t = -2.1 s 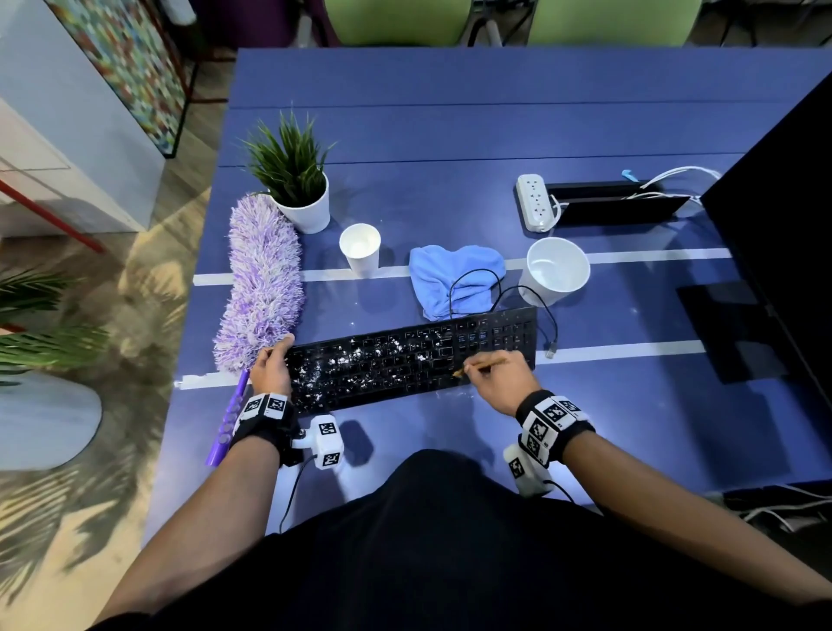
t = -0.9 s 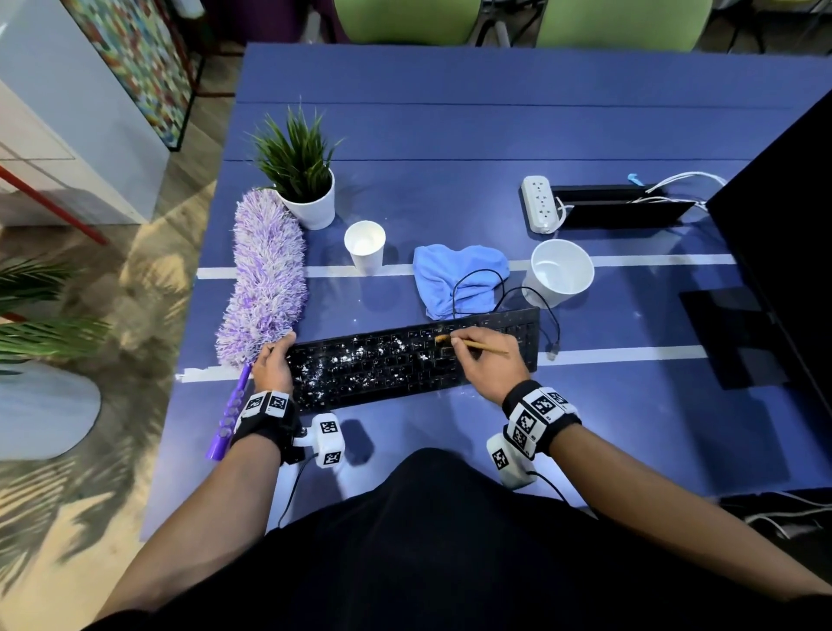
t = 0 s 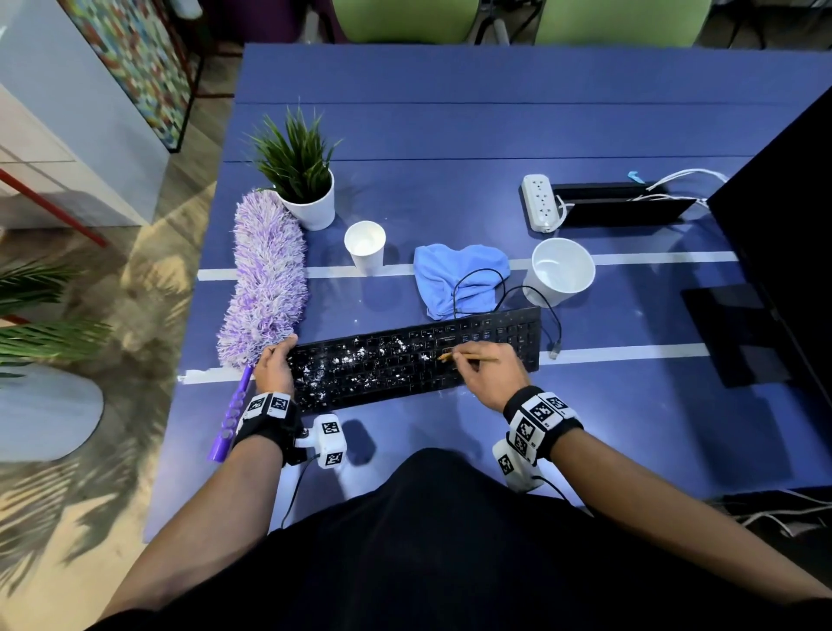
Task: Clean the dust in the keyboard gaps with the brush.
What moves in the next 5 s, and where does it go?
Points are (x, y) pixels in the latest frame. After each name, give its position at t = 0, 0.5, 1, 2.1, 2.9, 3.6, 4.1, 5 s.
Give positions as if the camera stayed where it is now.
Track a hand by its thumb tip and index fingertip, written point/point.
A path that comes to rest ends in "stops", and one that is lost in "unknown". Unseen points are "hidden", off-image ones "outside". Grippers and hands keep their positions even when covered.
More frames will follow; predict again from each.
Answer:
small wooden-handled brush: (468, 356) (476, 356) (463, 358) (449, 362) (439, 369) (479, 363) (450, 377) (452, 365)
right hand: (459, 352)/(456, 355) (472, 351)/(466, 358) (448, 352)/(443, 350) (437, 359)/(435, 360) (428, 367)/(425, 369) (468, 361)/(465, 364) (442, 376)/(437, 376) (440, 365)/(437, 366)

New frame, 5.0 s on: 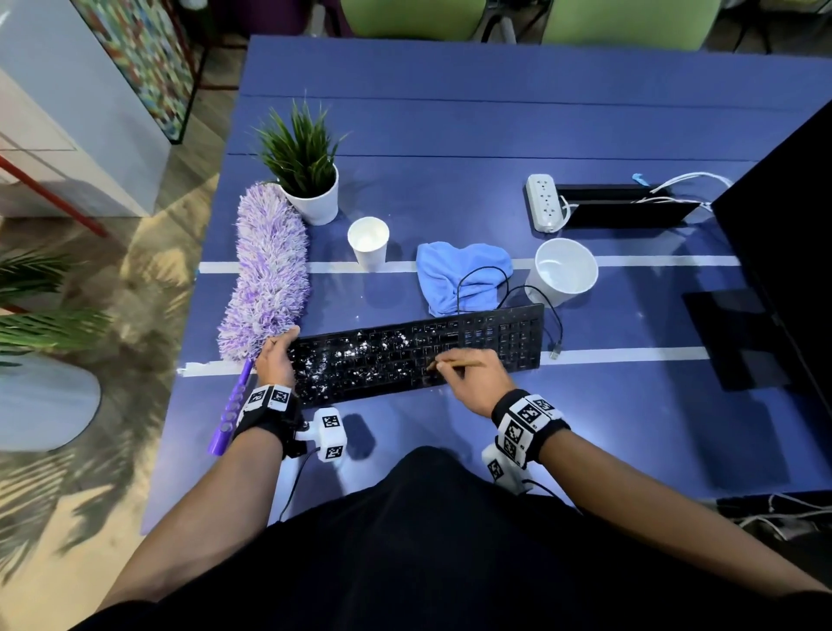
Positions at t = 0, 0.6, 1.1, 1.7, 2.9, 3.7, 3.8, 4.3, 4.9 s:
black keyboard: (416, 355) (416, 356) (416, 354) (416, 355) (406, 354) (430, 347) stops
small wooden-handled brush: (454, 363) (485, 329) (495, 340) (489, 329) (452, 352) (445, 367) (447, 357) (450, 359) (434, 365)
left hand: (298, 330)/(300, 331) (297, 328)/(299, 333) (300, 327)/(301, 335) (298, 329)/(300, 332) (281, 354)/(294, 332) (307, 344)/(317, 322) stops
right hand: (441, 363)/(438, 363) (478, 324)/(475, 326) (480, 334)/(474, 333) (475, 325)/(470, 326) (439, 348)/(435, 344) (434, 368)/(428, 368) (435, 357)/(430, 358) (437, 357)/(432, 356) (425, 362)/(422, 363)

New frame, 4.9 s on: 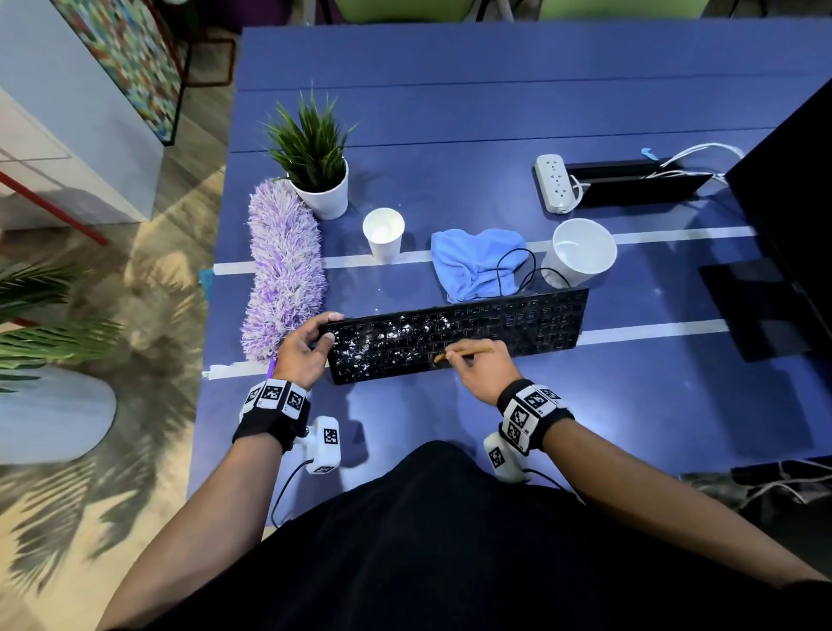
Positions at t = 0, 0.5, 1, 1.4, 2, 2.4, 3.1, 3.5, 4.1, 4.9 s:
small wooden-handled brush: (460, 353) (453, 351) (453, 347) (458, 324) (484, 317) (482, 329) (476, 328) (490, 332) (486, 344) (453, 352)
right hand: (452, 350)/(448, 352) (442, 349)/(437, 350) (441, 344)/(437, 346) (447, 320)/(445, 319) (471, 312)/(468, 315) (471, 326)/(467, 330) (462, 324)/(458, 323) (484, 327)/(478, 334) (473, 341)/(467, 341) (435, 349)/(430, 343)

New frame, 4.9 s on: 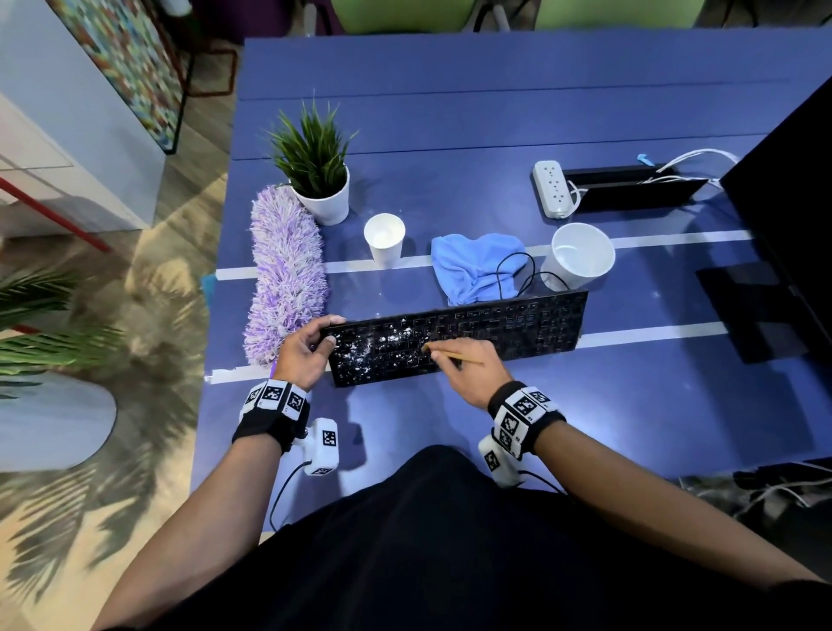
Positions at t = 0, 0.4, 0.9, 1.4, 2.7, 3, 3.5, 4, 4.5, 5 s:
small wooden-handled brush: (454, 355) (457, 345) (430, 360) (433, 364) (456, 364) (452, 366) (441, 367) (420, 361) (411, 362) (409, 359)
right hand: (436, 352)/(431, 346) (442, 342)/(437, 340) (420, 359)/(414, 355) (423, 363)/(418, 363) (448, 362)/(443, 360) (443, 363)/(438, 364) (430, 365)/(425, 364) (410, 360)/(408, 361) (404, 359)/(401, 359) (398, 360)/(394, 357)

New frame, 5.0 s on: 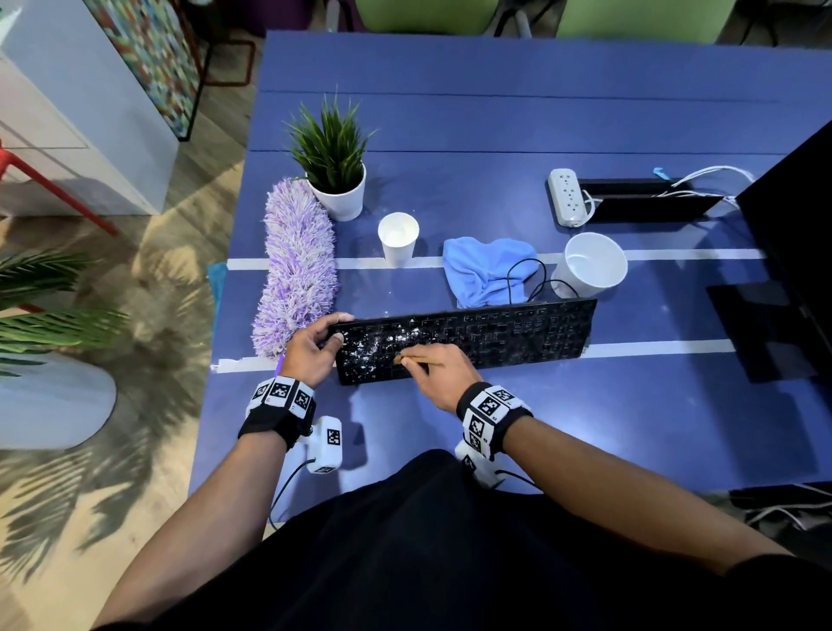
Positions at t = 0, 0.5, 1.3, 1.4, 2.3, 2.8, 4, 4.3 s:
small wooden-handled brush: (417, 359) (434, 357) (429, 358) (422, 354) (374, 344) (374, 349) (376, 372) (376, 370)
right hand: (407, 360)/(403, 356) (422, 355)/(418, 355) (417, 360)/(415, 358) (409, 357)/(410, 357) (357, 349)/(358, 346) (358, 353)/(359, 350) (364, 374)/(363, 375) (371, 367)/(373, 369)

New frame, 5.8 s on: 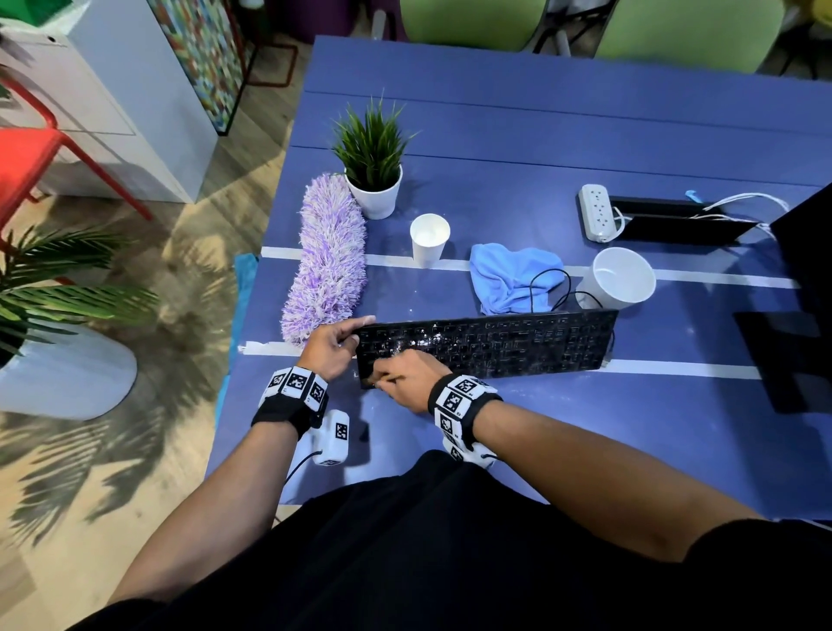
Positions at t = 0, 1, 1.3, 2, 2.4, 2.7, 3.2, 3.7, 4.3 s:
small wooden-handled brush: (382, 379) (408, 379) (405, 379) (414, 353) (420, 356) (405, 355) (408, 346) (429, 346) (442, 345)
right hand: (379, 378)/(376, 379) (403, 378)/(398, 378) (397, 379)/(394, 378) (401, 355)/(405, 358) (406, 357)/(409, 360) (392, 358)/(396, 359) (394, 346)/(398, 345) (416, 345)/(421, 347) (428, 343)/(431, 346)

